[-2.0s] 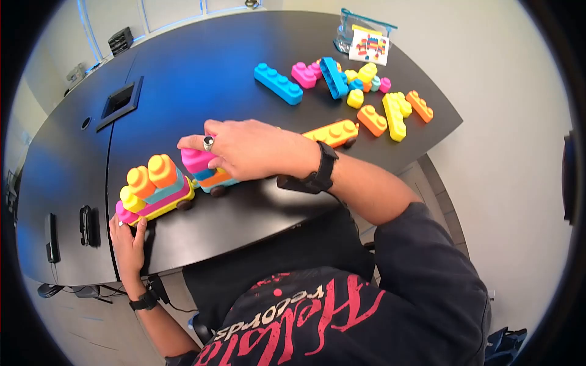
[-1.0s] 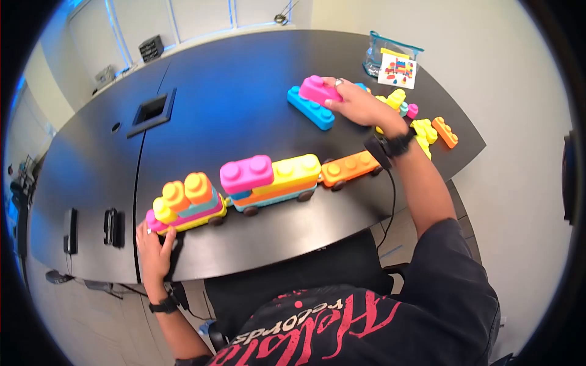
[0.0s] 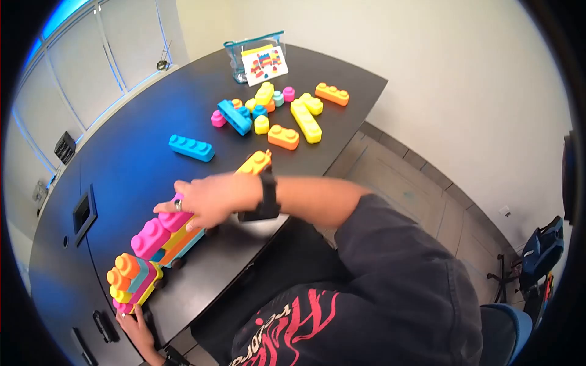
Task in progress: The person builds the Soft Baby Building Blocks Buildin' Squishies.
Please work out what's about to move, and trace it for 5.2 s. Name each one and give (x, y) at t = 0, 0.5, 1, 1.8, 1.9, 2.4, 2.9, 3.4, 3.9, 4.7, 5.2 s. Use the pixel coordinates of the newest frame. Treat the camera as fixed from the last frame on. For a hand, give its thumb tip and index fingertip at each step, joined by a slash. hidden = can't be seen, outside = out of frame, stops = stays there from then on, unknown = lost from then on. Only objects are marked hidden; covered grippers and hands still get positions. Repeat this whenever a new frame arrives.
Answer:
long blue four-stud block: (191, 148) (182, 147) (146, 227) (146, 229) (147, 228) (157, 223) stops
yellow two-stud block: (265, 93) (265, 93) (265, 93) (265, 93) (265, 93) (265, 93) (266, 98) (201, 134) (218, 142) stops
orange one-stud block: (269, 106) (269, 106) (269, 106) (269, 106) (269, 106) (269, 106) (269, 106) hidden hidden (247, 79) (114, 245)
left hand: (137, 301)/(127, 295) (135, 308)/(125, 302) (134, 309)/(123, 303) (136, 308)/(127, 305) (135, 307)/(126, 305) (133, 307)/(127, 305) (135, 309)/(127, 306) (134, 309)/(123, 305) (135, 309)/(124, 306) (135, 310)/(122, 304) (133, 309)/(108, 299)
right hand: (198, 217)/(166, 201) (189, 151)/(187, 138) (166, 211)/(122, 218) (167, 228)/(139, 211) (165, 231)/(138, 209) (157, 195)/(143, 162) (254, 93)/(269, 79) (203, 139)/(199, 114) (225, 108)/(230, 102) (247, 73)/(244, 70) (105, 239)/(99, 235)

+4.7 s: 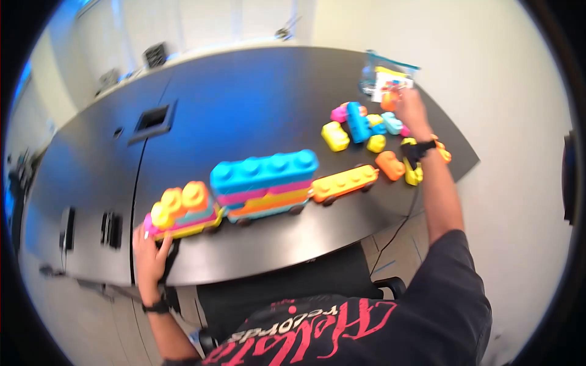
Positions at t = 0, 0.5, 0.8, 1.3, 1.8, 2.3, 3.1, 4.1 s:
orange one-stud block: (390, 100) (217, 169) (211, 173) (207, 169) stops
blue three-stud block: (357, 122) (357, 122) (357, 122) (357, 122) (357, 122) (357, 122) (357, 122) (325, 179)
left hand: (170, 236)/(158, 223) (167, 234)/(145, 210) (166, 233)/(157, 222) (165, 232)/(156, 223) (161, 230)/(154, 223) (149, 227)/(129, 210) (154, 225)/(143, 215) (155, 226)/(136, 213)
right hand: (392, 95)/(391, 90) (217, 158)/(209, 151) (218, 168)/(209, 161) (219, 191)/(212, 154) (213, 197)/(208, 138) (381, 158)/(390, 146) (375, 134)/(380, 121) (339, 181)/(322, 167)

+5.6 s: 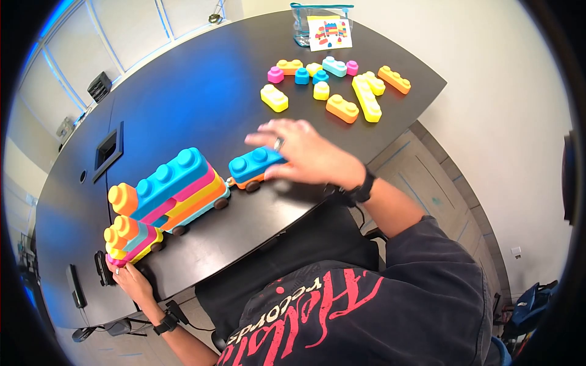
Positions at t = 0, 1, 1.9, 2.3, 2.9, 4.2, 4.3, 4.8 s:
yellow one-stud block: (320, 91) (299, 140) stops
orange two-stud block: (342, 108) (342, 108) (336, 106) (326, 93) (240, 161) (248, 158) stops
orange two-stud block: (289, 67) (289, 67) (289, 67) (289, 67) (289, 67) (284, 75) (296, 109) (286, 140)
left hand: (124, 263)/(118, 255) (132, 261)/(109, 253) stops
right hand: (271, 162)/(254, 136) (306, 147)/(294, 128) (346, 109)/(338, 93) (325, 102)/(319, 80) (255, 162)/(229, 145) (287, 80)/(284, 63) (305, 114)/(290, 94) (300, 143)/(270, 128)

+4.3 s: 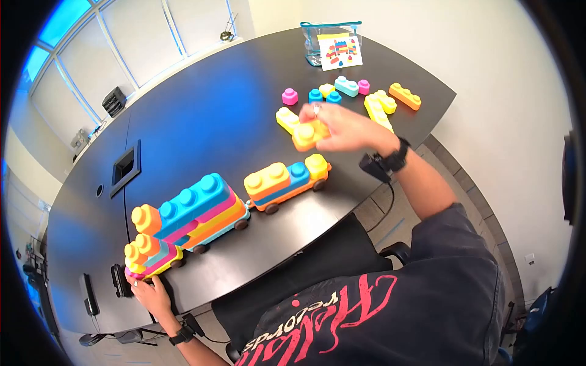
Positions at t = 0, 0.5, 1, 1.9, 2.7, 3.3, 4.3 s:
yellow two-stud block: (287, 119) (287, 119) (287, 119) (287, 119) (287, 121) (255, 176) (264, 172)
orange two-stud block: (310, 134) (306, 170) (305, 165) (299, 167) (307, 166) stops
right hand: (320, 140)/(305, 120) (315, 168)/(287, 154) (311, 168)/(289, 150) (315, 174)/(295, 153) (280, 125)/(279, 103) (268, 176)/(237, 167) (281, 87)/(279, 74)

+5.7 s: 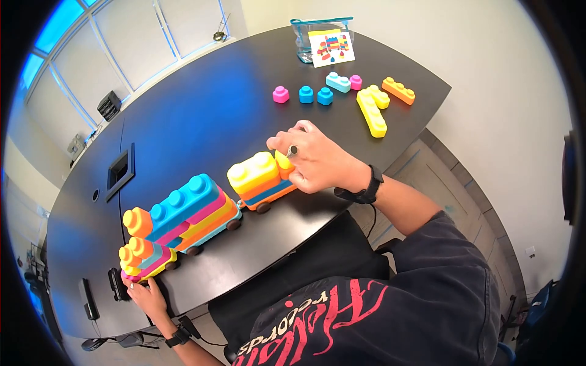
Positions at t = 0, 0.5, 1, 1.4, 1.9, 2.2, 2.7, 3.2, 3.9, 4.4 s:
blue one-stud block: (325, 96) (325, 96) (322, 97) (315, 120) (308, 139) (307, 140) stops
right hand: (297, 165)/(281, 150) (285, 166)/(255, 140) (327, 101)/(319, 89) (315, 128)/(319, 105) (306, 149)/(313, 122) (305, 152)/(311, 126) (305, 156)/(303, 128) (300, 161)/(298, 137) (350, 90)/(357, 81) (321, 87)/(309, 71)

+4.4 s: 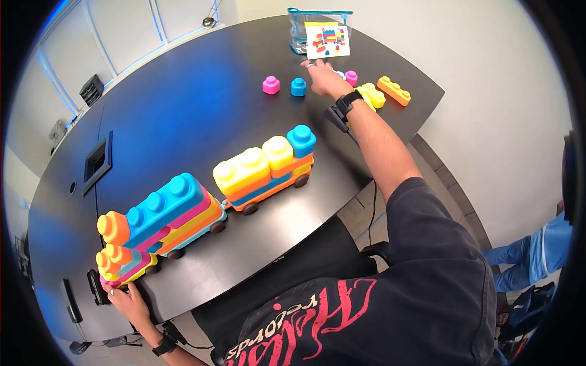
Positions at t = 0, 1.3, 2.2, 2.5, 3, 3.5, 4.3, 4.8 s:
pale blue two-stud block: (339, 75) (258, 156) (258, 154) (261, 148) (261, 148) (258, 151) (255, 129) (324, 115)
right hand: (316, 80)/(305, 62) (271, 159)/(238, 138) (265, 167)/(232, 142) (266, 176)/(219, 123) (289, 81)/(283, 75) (264, 168)/(248, 139) (258, 153)/(242, 112) (318, 124)/(325, 100)

